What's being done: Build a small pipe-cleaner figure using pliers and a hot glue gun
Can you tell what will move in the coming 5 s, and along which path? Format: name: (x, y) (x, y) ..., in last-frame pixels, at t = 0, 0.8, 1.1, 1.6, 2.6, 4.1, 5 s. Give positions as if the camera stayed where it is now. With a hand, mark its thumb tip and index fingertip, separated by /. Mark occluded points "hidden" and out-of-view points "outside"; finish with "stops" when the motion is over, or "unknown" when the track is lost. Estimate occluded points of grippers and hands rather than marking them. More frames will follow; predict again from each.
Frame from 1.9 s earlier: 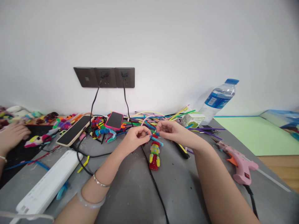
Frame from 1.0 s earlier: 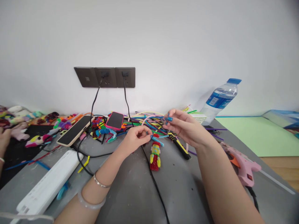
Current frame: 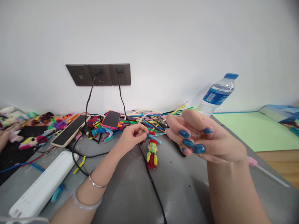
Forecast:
small red pipe-cleaner piece: (152, 133) (152, 133) (152, 133) (152, 133) (152, 133) (150, 133) (147, 127)
left hand: (149, 134)/(147, 134) (148, 133)/(147, 134) (149, 133)/(146, 135) (148, 133)/(146, 135) (147, 133)/(147, 134) (146, 134)/(145, 134) (145, 129)/(143, 130)
right hand: (188, 147)/(207, 134) (184, 148)/(204, 135) (178, 150)/(198, 136) (176, 150)/(197, 139) (173, 130)/(183, 117) (153, 126)/(153, 126) (148, 130)/(149, 126)

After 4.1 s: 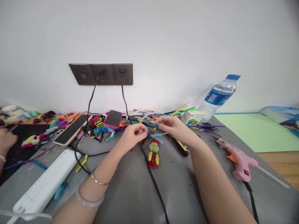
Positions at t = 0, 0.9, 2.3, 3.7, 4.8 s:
small red pipe-cleaner piece: (151, 133) (149, 127) stops
right hand: (155, 125)/(155, 126) (150, 130)/(151, 126) (151, 129)/(152, 125) (152, 126)/(148, 122) (151, 127)/(147, 124)

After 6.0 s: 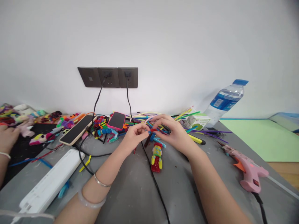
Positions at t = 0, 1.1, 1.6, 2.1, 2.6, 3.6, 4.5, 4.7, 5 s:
red and yellow pipe-cleaner figure: (156, 158) (156, 158) (156, 158) (160, 157) (159, 139) (158, 139) (152, 132) stops
small red pipe-cleaner piece: (153, 130) (155, 136) hidden hidden hidden hidden (166, 152) (166, 156) (162, 149)
left hand: (151, 132)/(149, 133) (151, 140)/(152, 140) (158, 149)/(150, 151) (160, 158)/(156, 155) (161, 141)/(160, 136) (160, 142)/(159, 139) (155, 132)/(154, 131) stops
right hand: (155, 130)/(153, 130) (159, 135)/(158, 138) (167, 130)/(166, 132) (169, 131)/(168, 134) (170, 124)/(169, 125) (167, 127)/(166, 130) (168, 149)/(167, 151) (169, 153)/(166, 157) (167, 149)/(166, 154)

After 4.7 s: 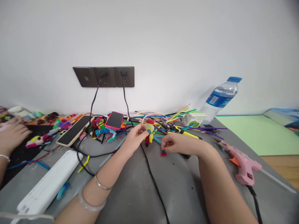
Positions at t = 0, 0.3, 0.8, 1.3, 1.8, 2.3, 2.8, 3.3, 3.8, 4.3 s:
red and yellow pipe-cleaner figure: (149, 131) (150, 130) (143, 132) (144, 132) (144, 133) (142, 131) stops
small red pipe-cleaner piece: (164, 154) (158, 147) stops
left hand: (151, 131)/(151, 129) (152, 131)/(151, 127) (143, 127)/(148, 127) (149, 131)/(150, 129) (150, 131)/(151, 128) (154, 135)/(149, 133) (154, 136)/(147, 134) (155, 137)/(149, 136) (154, 134)/(149, 133) (152, 134)/(148, 133)
right hand: (166, 151)/(164, 154) (165, 147)/(163, 152) (165, 132)/(171, 134) (170, 125)/(176, 128) (169, 127)/(173, 127) (163, 134)/(158, 134) (160, 137)/(153, 137) (160, 135)/(155, 139) (160, 132)/(154, 136) (159, 133)/(154, 136)

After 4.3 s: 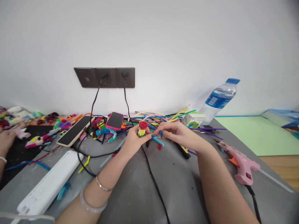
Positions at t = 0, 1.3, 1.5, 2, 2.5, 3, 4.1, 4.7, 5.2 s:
red and yellow pipe-cleaner figure: (143, 129) (145, 131) (145, 130) (146, 132) (146, 132) (145, 129) (144, 132) (127, 122) (133, 125)
left hand: (153, 134)/(148, 134) (156, 136)/(154, 135) (155, 134)/(155, 134) (157, 138)/(156, 138) (156, 138)/(154, 137) (154, 131)/(151, 133) (157, 137)/(155, 137) (138, 120)/(136, 121) (144, 125)/(140, 127)
right hand: (160, 133)/(154, 136) (165, 125)/(165, 132) (165, 127)/(166, 133) (169, 128)/(176, 131) (170, 127)/(176, 129) (180, 116)/(187, 119) (162, 131)/(164, 134) (200, 109)/(200, 109) (186, 109)/(188, 109)

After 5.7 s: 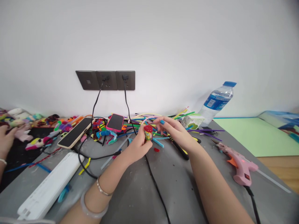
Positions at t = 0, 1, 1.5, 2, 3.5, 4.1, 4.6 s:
pink hot glue gun: (239, 164) (239, 164) (259, 175) (219, 109) (188, 120) stops
left hand: (151, 141)/(152, 129) (157, 143)/(154, 131) (154, 141)/(154, 130) (153, 139)/(151, 128) (149, 135)/(148, 127) stops
right hand: (158, 121)/(153, 124) (244, 171)/(252, 175) (247, 172)/(249, 184) (211, 120)/(206, 125) (189, 129)/(189, 141) stops

